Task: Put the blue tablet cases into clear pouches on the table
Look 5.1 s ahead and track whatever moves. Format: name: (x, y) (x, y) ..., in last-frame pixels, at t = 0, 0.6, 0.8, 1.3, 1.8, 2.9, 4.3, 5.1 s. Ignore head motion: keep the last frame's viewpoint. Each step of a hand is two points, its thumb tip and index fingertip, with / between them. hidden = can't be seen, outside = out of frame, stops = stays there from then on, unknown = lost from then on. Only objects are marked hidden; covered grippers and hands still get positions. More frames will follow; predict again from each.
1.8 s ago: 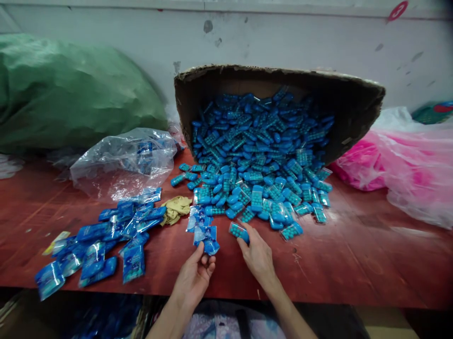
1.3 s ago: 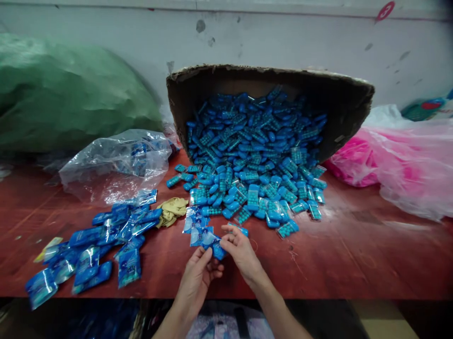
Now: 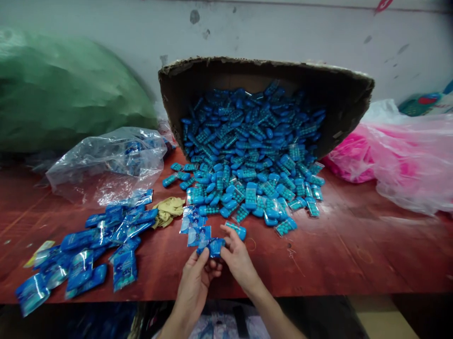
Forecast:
blue tablet case: (236, 231) (233, 234) (226, 245) (223, 250) (223, 251) (218, 259) (213, 272) (205, 263)
clear pouch with blue print: (212, 249) (201, 246) (201, 244) (203, 245) (201, 245) (200, 251) (206, 255) (197, 253)
left hand: (211, 250)/(212, 252) (198, 247)/(198, 250) (199, 246)/(199, 249) (201, 244)/(200, 242) (198, 244)/(198, 240) (204, 245)/(204, 243) (219, 256)/(217, 256) (203, 251)/(207, 251)
right hand: (218, 247)/(218, 228) (229, 238)/(228, 229) (225, 245)/(223, 232) (220, 252)/(216, 240) (220, 256)/(217, 242) (216, 262)/(211, 249) (216, 255)/(209, 246) (217, 247)/(218, 251)

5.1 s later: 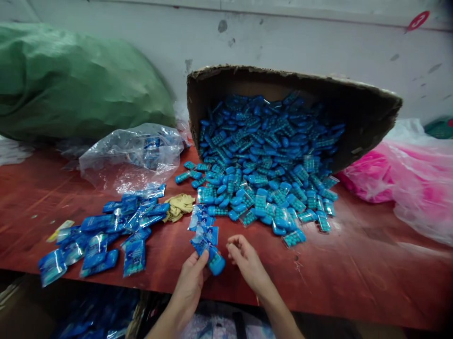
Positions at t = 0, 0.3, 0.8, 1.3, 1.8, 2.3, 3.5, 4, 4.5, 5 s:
blue tablet case: (215, 261) (216, 258) (217, 261) (218, 260) (217, 258) (215, 257) (136, 228) hidden hidden hidden
clear pouch with blue print: (206, 250) (206, 247) (208, 251) (210, 255) (212, 254) (212, 253) (132, 228) hidden hidden hidden
pile of pouched blue tablet cases: (106, 234) (106, 234) (106, 234) (106, 234) (106, 234) (106, 234) (99, 235) (106, 240) (99, 261) (86, 269)
left hand: (212, 249)/(216, 250) (209, 243)/(214, 247) (212, 252)/(219, 248) (217, 255)/(223, 256) (217, 254)/(223, 251) (216, 248)/(226, 247) (131, 226)/(132, 229) (116, 215)/(121, 210) (79, 241)/(90, 235) (71, 264)/(84, 256)
right hand: (226, 247)/(226, 251) (219, 260)/(220, 263) (223, 263)/(224, 237) (224, 258)/(219, 242) (223, 263)/(218, 241) (222, 262)/(224, 236) (141, 235)/(137, 222) (116, 236)/(128, 214) (86, 259)/(95, 236) outside/(67, 311)

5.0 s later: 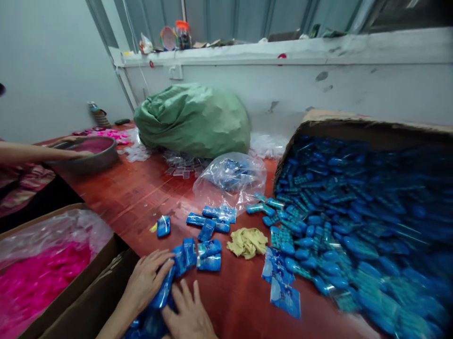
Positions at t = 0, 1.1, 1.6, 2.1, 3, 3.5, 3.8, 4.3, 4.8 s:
pile of pouched blue tablet cases: (173, 273) (187, 248) (159, 273) hidden hidden hidden hidden hidden hidden
crumpled yellow cloth: (247, 243) (247, 243) (247, 243) (246, 235) (258, 240) (266, 247) stops
blue tablet case: hidden hidden hidden hidden hidden hidden hidden (347, 291) (337, 288)
clear pouch with blue print: (285, 298) (285, 298) (285, 298) (285, 298) (283, 294) (287, 297) (289, 299) (294, 302) (286, 304)
left hand: (170, 265)/(175, 259) (196, 220)/(200, 217) unknown
right hand: outside/(161, 315) (192, 234)/(199, 219) (141, 302)/(154, 274) (237, 246)/(239, 232) (291, 305)/(289, 294) unknown

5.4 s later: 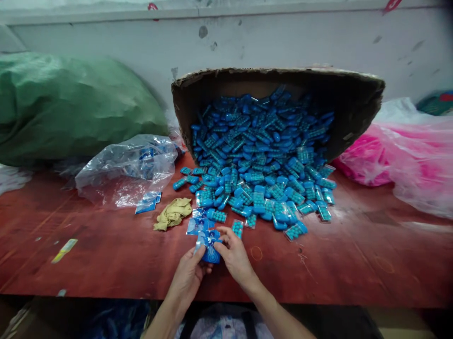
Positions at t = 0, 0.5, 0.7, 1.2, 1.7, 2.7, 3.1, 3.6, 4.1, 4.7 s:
blue tablet case: (237, 229) (233, 230) (231, 233) (223, 251) (220, 249) (220, 252) (216, 258) (214, 252) (216, 252) (127, 240)
clear pouch with blue print: (209, 250) (205, 250) (204, 248) (203, 247) (199, 245) (200, 246) (204, 242) (207, 244) (210, 246) (122, 241)
left hand: (209, 248)/(210, 251) (206, 252)/(204, 257) (203, 250)/(203, 256) (204, 247)/(204, 254) (200, 245)/(201, 253) (203, 247)/(204, 249) (206, 244)/(210, 248) (210, 246)/(216, 242) (214, 249)/(220, 249) (145, 252)/(155, 247)
right hand: (215, 243)/(213, 231) (230, 233)/(234, 222) (230, 237)/(228, 224) (221, 256)/(216, 238) (219, 257)/(215, 238) (217, 257)/(215, 241) (219, 260)/(213, 238) (214, 267)/(215, 231) (215, 263)/(211, 237) (219, 229)/(215, 222)

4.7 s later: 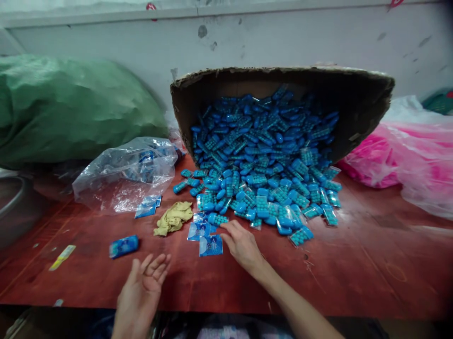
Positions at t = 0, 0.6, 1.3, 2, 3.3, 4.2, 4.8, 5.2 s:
blue tablet case: (127, 246) (114, 241) stops
clear pouch with blue print: (122, 248) (110, 245) stops
clear pouch with blue print: (210, 245) (206, 246) (204, 246) (194, 237) (198, 251) (189, 254) stops
left hand: (146, 259)/(156, 253) (199, 246)/(199, 241) (199, 247)/(200, 242) (196, 245)/(194, 238) (205, 245)/(205, 253) (204, 248)/(205, 253) (207, 244)/(207, 252) (204, 244)/(206, 251)
right hand: (222, 235)/(218, 228) (217, 249)/(216, 238) (214, 240)/(214, 242) (207, 239)/(208, 240) (211, 236)/(215, 254) (221, 241)/(219, 237) (212, 242)/(215, 253) (209, 240)/(213, 254)

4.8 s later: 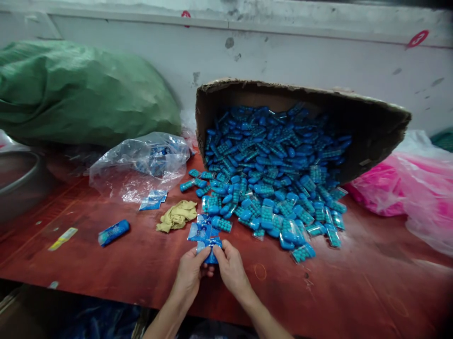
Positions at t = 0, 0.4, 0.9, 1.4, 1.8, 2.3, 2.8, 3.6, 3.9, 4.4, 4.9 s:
blue tablet case: (222, 224) (222, 224) (222, 222) (237, 231) (229, 245) (229, 251) (230, 253) (225, 261) (225, 262) (219, 262) (219, 261)
left hand: (211, 247)/(209, 255) (208, 246)/(208, 254) (201, 249)/(200, 260) (202, 246)/(201, 260) (205, 246)/(206, 260) (202, 249)/(204, 265) (201, 249)/(201, 265) (200, 248)/(200, 257) (204, 250)/(203, 258) (213, 250)/(214, 254) (216, 251)/(221, 249)
right hand: (215, 245)/(218, 257) (214, 243)/(215, 258) (221, 227)/(218, 218) (239, 229)/(236, 218) (234, 241)/(233, 228) (233, 250)/(239, 237) (233, 253)/(238, 244) (230, 270)/(236, 257) (228, 271)/(233, 257) (225, 270)/(224, 259) (223, 273)/(226, 248)

